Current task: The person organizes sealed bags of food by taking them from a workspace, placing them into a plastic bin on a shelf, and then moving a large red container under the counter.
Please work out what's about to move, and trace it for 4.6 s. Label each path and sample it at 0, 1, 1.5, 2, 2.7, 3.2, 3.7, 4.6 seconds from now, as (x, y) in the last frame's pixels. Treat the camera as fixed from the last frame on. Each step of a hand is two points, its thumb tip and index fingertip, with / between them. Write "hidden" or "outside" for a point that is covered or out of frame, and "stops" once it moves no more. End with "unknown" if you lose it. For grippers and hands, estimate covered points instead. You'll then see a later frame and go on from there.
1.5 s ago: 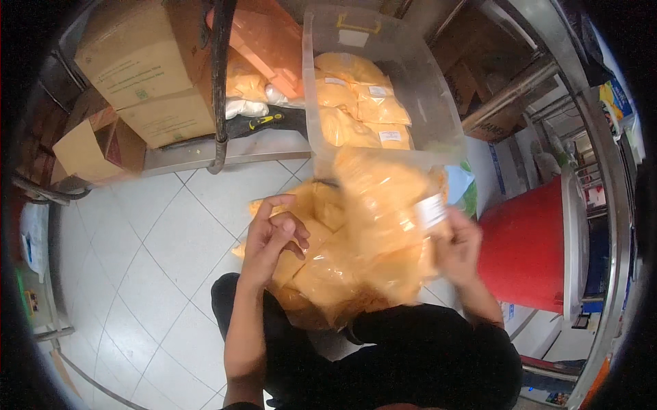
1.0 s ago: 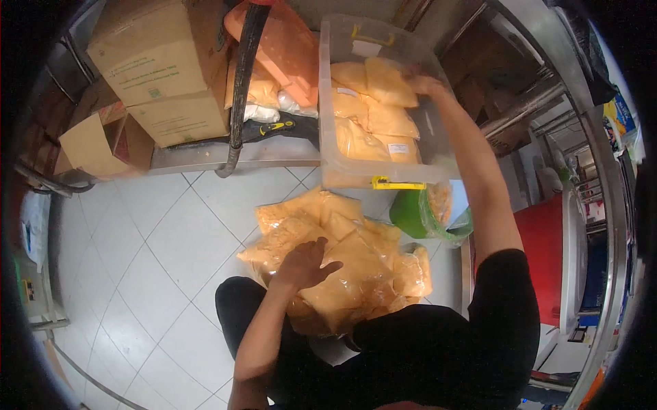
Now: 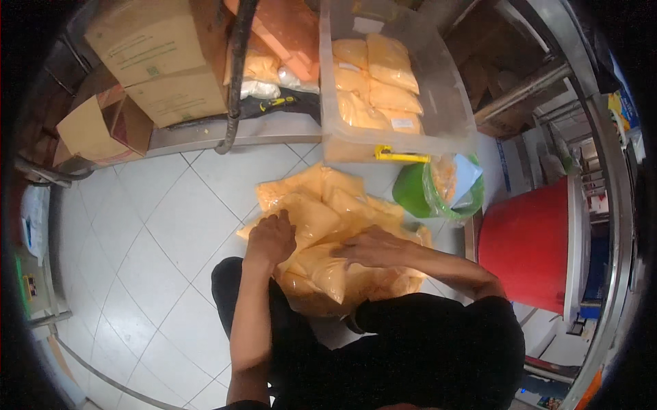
sealed bag of orange food: (306, 218) (297, 239) (354, 229) (390, 92) (389, 100) stops
sealed bag of orange food: hidden (352, 270) (352, 270) (352, 270) (347, 270) (402, 188) (361, 40) (359, 49)
sealed bag of orange food: hidden hidden hidden (348, 231) (348, 231) (348, 231) (348, 231) (370, 224)
left hand: (293, 229)/(282, 219) (263, 215)/(256, 208) (233, 191)/(225, 176) (265, 194)/(253, 180) (278, 202)/(266, 188) (275, 200)/(261, 187) (284, 197)/(268, 184) (277, 200)/(261, 188)
right hand: (349, 263)/(335, 254) (295, 242)/(286, 227) (358, 217)/(355, 197) (398, 100)/(401, 86) (365, 297)/(337, 285) (427, 186)/(423, 172) (342, 49)/(348, 46) (400, 228)/(391, 219)

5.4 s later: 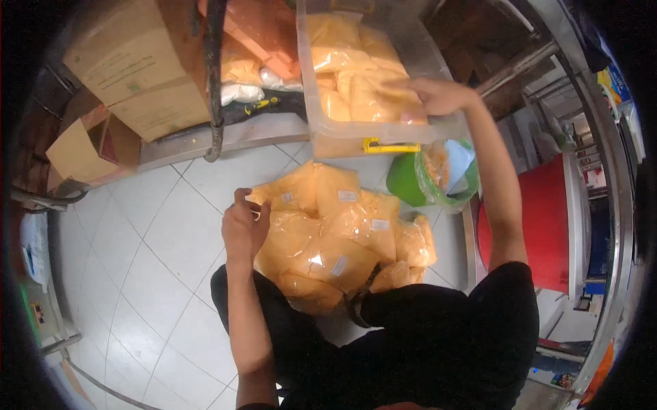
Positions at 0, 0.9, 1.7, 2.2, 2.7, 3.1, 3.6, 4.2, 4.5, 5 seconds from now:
sealed bag of orange food: (416, 242) (471, 238) (372, 45) (370, 50) stops
sealed bag of orange food: (349, 225) (349, 225) (349, 225) (342, 240) (371, 232) (350, 75) (334, 95) stops
sealed bag of orange food: (339, 190) (339, 190) (339, 190) (339, 190) (339, 190) (339, 190) (332, 201) (375, 222) (461, 94) (388, 97)
right hand: (404, 117)/(386, 89) (496, 239)/(497, 244) (397, 59)/(398, 52) (336, 273)/(341, 256) (418, 215)/(413, 204) (360, 63)/(366, 60) (330, 228)/(351, 220) (397, 203)/(403, 201) (489, 63)/(479, 74) (398, 142)/(408, 144)

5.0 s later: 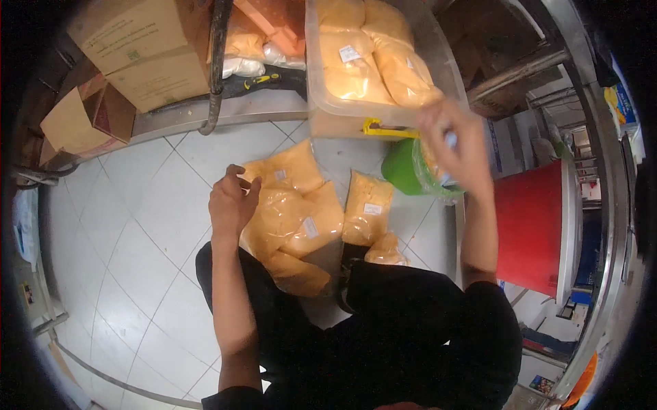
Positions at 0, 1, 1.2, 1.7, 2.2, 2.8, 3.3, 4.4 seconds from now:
sealed bag of orange food: (368, 208) (454, 68) (384, 6) outside outside stops
sealed bag of orange food: (385, 251) (385, 251) (385, 251) (385, 251) (414, 232) (395, 21) hidden hidden
sealed bag of orange food: (275, 217) (275, 217) (275, 217) (275, 217) (275, 217) (275, 217) (275, 217) (446, 63)
left hand: (257, 181)/(241, 174) (262, 180)/(247, 172) (266, 176)/(251, 168) (262, 185)/(249, 178) (266, 184)/(252, 175) (252, 183)/(236, 178) (248, 179)/(233, 174) (239, 169)/(226, 167)
right hand: (415, 124)/(423, 129) (494, 52)/(490, 77) outside (398, 211)/(422, 213) (427, 238)/(425, 238) outside (376, 39)/(383, 30) (464, 75)/(474, 60)

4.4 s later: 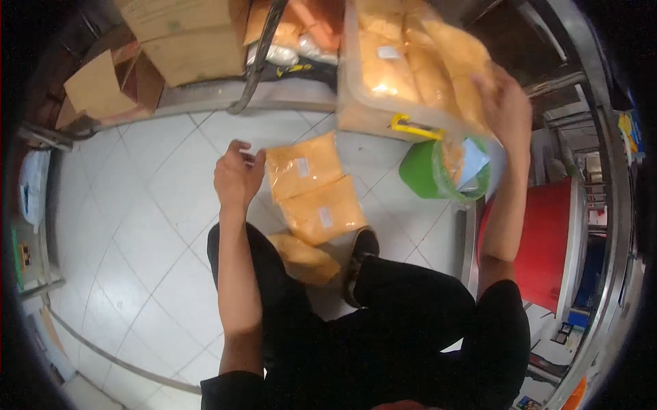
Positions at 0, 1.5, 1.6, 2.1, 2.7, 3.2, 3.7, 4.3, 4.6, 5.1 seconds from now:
sealed bag of orange food: (464, 70) (472, 90) stops
sealed bag of orange food: (304, 166) (299, 168) (301, 168) (392, 185) (428, 33) (408, 11) outside stops
sealed bag of orange food: (306, 260) (306, 260) (306, 260) (306, 260) (306, 260) (306, 260) (307, 244) (467, 53) (433, 54) (429, 48)
left hand: (260, 152)/(247, 149) (257, 152)/(243, 150) (254, 155)/(240, 153) (260, 153)/(246, 151) (262, 155)/(248, 152) (249, 161)/(235, 157) (275, 148)/(262, 144) (249, 147)/(238, 147) (252, 150)/(240, 149) (245, 157)/(232, 153)
right hand: (480, 81)/(490, 69) (302, 166)/(295, 146) (304, 171)/(292, 153) (423, 166)/(419, 155) (399, 16)/(414, 17) (375, 19)/(385, 20) (310, 255)/(321, 248) (488, 45)/(484, 54) (416, 38)/(439, 22) (435, 58)/(422, 19)

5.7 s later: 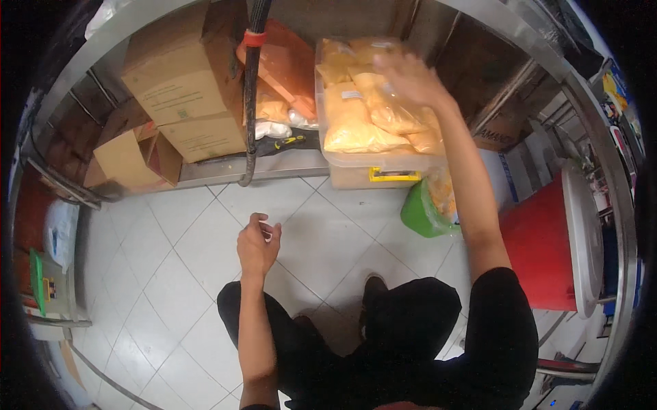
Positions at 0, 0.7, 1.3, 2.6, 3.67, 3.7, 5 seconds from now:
clear plastic bin with yellow latch: (382, 121) (382, 121) (382, 121) (387, 108) (373, 79) (374, 78) (370, 105)
orange bin lid: (283, 68) (283, 68) (283, 68) (283, 68) (283, 68) (283, 68) (294, 41)
sealed bag of orange food: (374, 51) (374, 51) (376, 52) (368, 26) (368, 26) (368, 26) hidden
sealed bag of orange food: (390, 102) (394, 104) (376, 56) stops
left hand: (280, 224)/(268, 218) (274, 222)/(263, 218) (290, 212)/(278, 206) (371, 165)/(350, 130) (353, 93)/(342, 77) (348, 97)/(337, 81) (299, 239)/(284, 230)
right hand: (377, 66)/(388, 56) (370, 73)/(377, 66) (362, 55)/(367, 45) (433, 139)/(448, 121) (398, 89)/(399, 76) (398, 89)/(399, 76) (295, 41)/(298, 44)

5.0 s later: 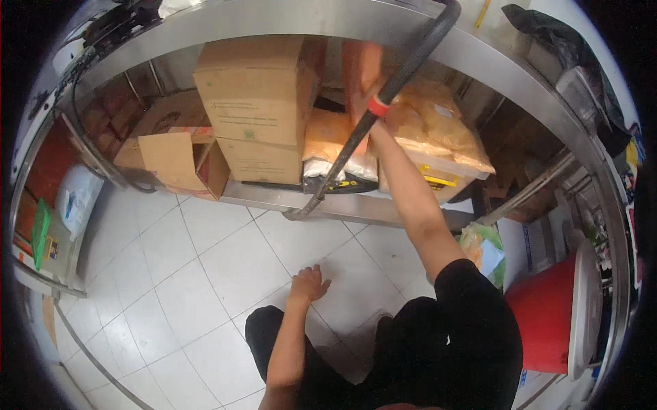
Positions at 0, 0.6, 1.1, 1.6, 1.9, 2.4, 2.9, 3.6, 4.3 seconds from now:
orange bin lid: (361, 87) (437, 115) (443, 118) (435, 116) (437, 119) (436, 117) (440, 124) stops
left hand: (332, 281)/(317, 269) (332, 286)/(317, 273) (331, 288)/(315, 274) (330, 288)/(314, 272) (330, 287)/(315, 270) (328, 288)/(313, 272) (384, 290)/(379, 265) (320, 254)/(333, 247) (344, 297)/(329, 281)
right hand: (363, 88)/(363, 90) (464, 136)/(466, 142) (465, 143)/(468, 147) (458, 141)/(459, 154) (459, 145)/(460, 160) (463, 143)/(456, 154) (372, 249)/(350, 263) (359, 288)/(358, 282) (433, 245)/(433, 239)

